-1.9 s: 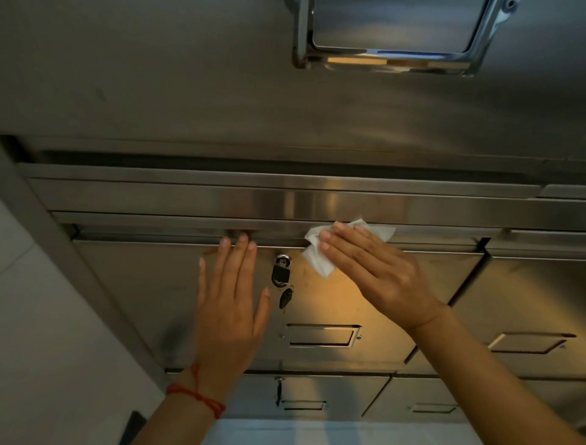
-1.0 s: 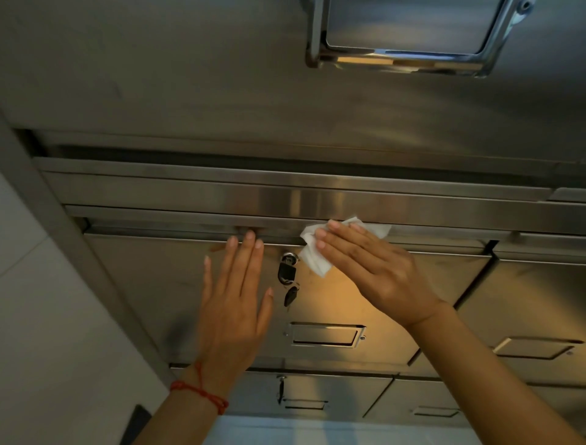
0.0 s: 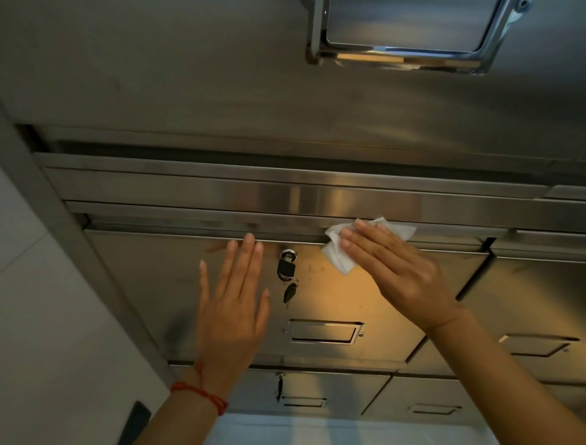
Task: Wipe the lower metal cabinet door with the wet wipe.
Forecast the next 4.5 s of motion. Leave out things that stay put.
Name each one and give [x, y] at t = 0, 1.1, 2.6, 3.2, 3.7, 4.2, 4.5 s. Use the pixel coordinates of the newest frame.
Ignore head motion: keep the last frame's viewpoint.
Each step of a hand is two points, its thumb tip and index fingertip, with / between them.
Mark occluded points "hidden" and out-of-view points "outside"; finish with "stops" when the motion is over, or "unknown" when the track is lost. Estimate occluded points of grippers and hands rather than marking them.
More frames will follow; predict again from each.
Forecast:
left hand: [265, 286]/[254, 242] [275, 289]/[255, 242] [277, 290]/[256, 241] [279, 290]/[256, 241] stops

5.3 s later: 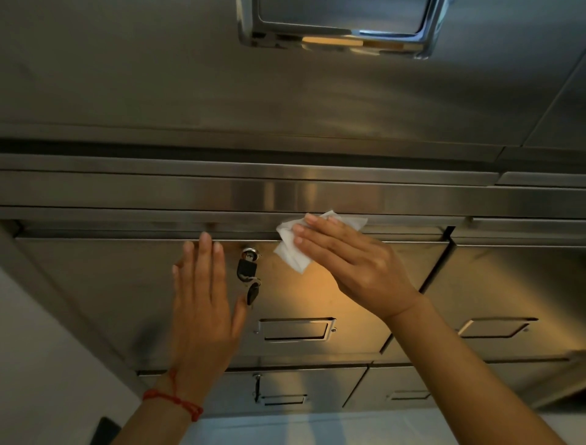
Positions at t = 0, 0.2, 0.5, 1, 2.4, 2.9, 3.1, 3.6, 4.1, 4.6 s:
white wet wipe: [299, 236] [316, 235] [329, 236] [347, 236] [360, 237] [381, 236] [368, 238] [376, 237] [401, 238] [403, 237]
left hand: [244, 290]/[214, 244] [238, 291]/[213, 242] [234, 293]/[212, 244] [288, 291]/[282, 246] [319, 285]/[305, 241] stops
right hand: [318, 243]/[300, 229] [334, 244]/[317, 228] [348, 243]/[330, 229] [362, 246]/[347, 229] [377, 243]/[360, 228] [398, 242]/[381, 228] [387, 245]/[368, 231] [395, 244]/[378, 231] [419, 247]/[404, 231] [423, 245]/[406, 232]

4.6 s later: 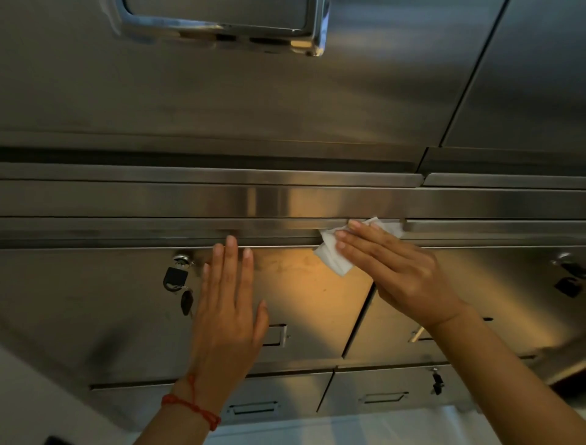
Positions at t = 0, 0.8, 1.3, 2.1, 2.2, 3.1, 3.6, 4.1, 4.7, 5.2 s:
white wet wipe: [340, 240] [324, 246] [359, 254] [398, 258] [407, 259] [446, 230] [414, 234] [412, 234] [408, 232] [422, 233]
left hand: [259, 292]/[240, 247] [264, 297]/[244, 246] [301, 305]/[288, 249] [345, 300]/[339, 252] [353, 300]/[347, 253] [394, 285]/[377, 242] [380, 284]/[367, 242] stops
right hand: [360, 249]/[342, 235] [338, 259]/[327, 238] [368, 270]/[359, 247] [403, 277]/[399, 253] [409, 278]/[408, 255] [451, 246]/[444, 229] [412, 249]/[410, 233] [411, 251]/[411, 231] [406, 248]/[405, 229] [423, 246]/[419, 229]

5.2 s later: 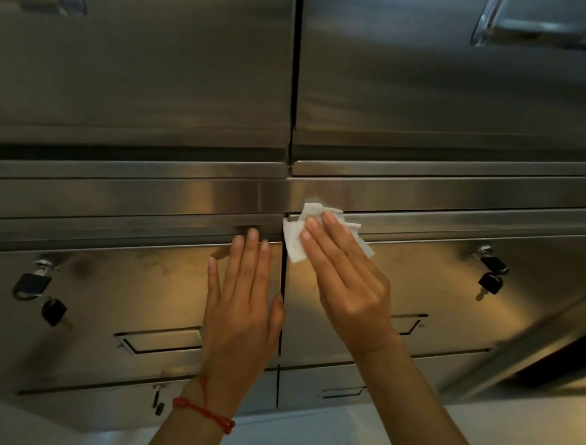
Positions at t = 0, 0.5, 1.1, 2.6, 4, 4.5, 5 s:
white wet wipe: [314, 228] [298, 229] [327, 231] [372, 227] [396, 226] [410, 226] [400, 226]
right hand: [317, 243]/[310, 224] [297, 247]/[291, 226] [324, 246]/[321, 225] [363, 247]/[365, 225] [392, 246]/[391, 224] [401, 246]/[402, 225] [392, 245]/[392, 226]

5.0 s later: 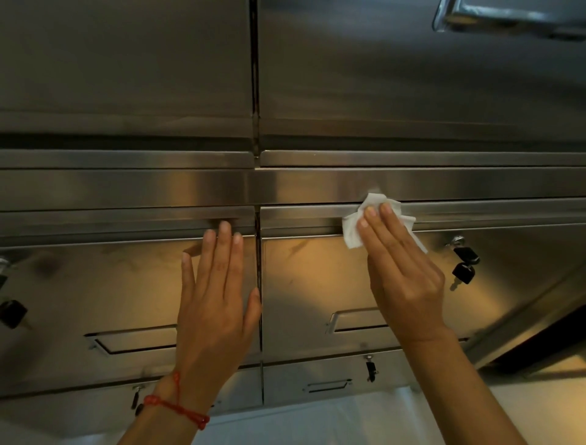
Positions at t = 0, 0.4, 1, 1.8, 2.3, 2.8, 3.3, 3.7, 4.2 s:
white wet wipe: [374, 217] [386, 220] [400, 220] [392, 220] [397, 220] [401, 219] [404, 219] [408, 223] [437, 226]
left hand: [253, 281]/[234, 231] [254, 279]/[233, 231] [253, 279]/[234, 230] [255, 280]/[233, 229] [255, 279]/[232, 230] [253, 279]/[234, 229] [255, 280]/[233, 230] [260, 284]/[236, 231] [328, 294]/[313, 243]
right hand: [366, 237]/[365, 217] [379, 239]/[378, 218] [397, 239]/[393, 218] [388, 239]/[385, 217] [394, 240]/[391, 217] [397, 239]/[395, 217] [400, 240]/[397, 218] [406, 247]/[403, 223] [433, 251]/[434, 227]

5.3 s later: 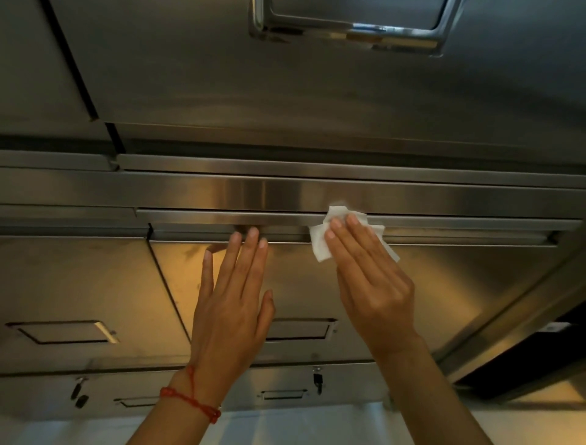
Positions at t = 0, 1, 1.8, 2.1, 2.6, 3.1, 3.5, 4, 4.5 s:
white wet wipe: [342, 230] [333, 231] [333, 231] [358, 231] [362, 230] [375, 231] [383, 231] [399, 231] [393, 233]
right hand: [339, 247]/[333, 226] [326, 249]/[323, 228] [328, 250]/[322, 227] [354, 248]/[350, 228] [354, 248]/[352, 229] [371, 250]/[370, 229] [377, 250]/[376, 228] [387, 247]/[387, 227] [387, 252]/[384, 229]

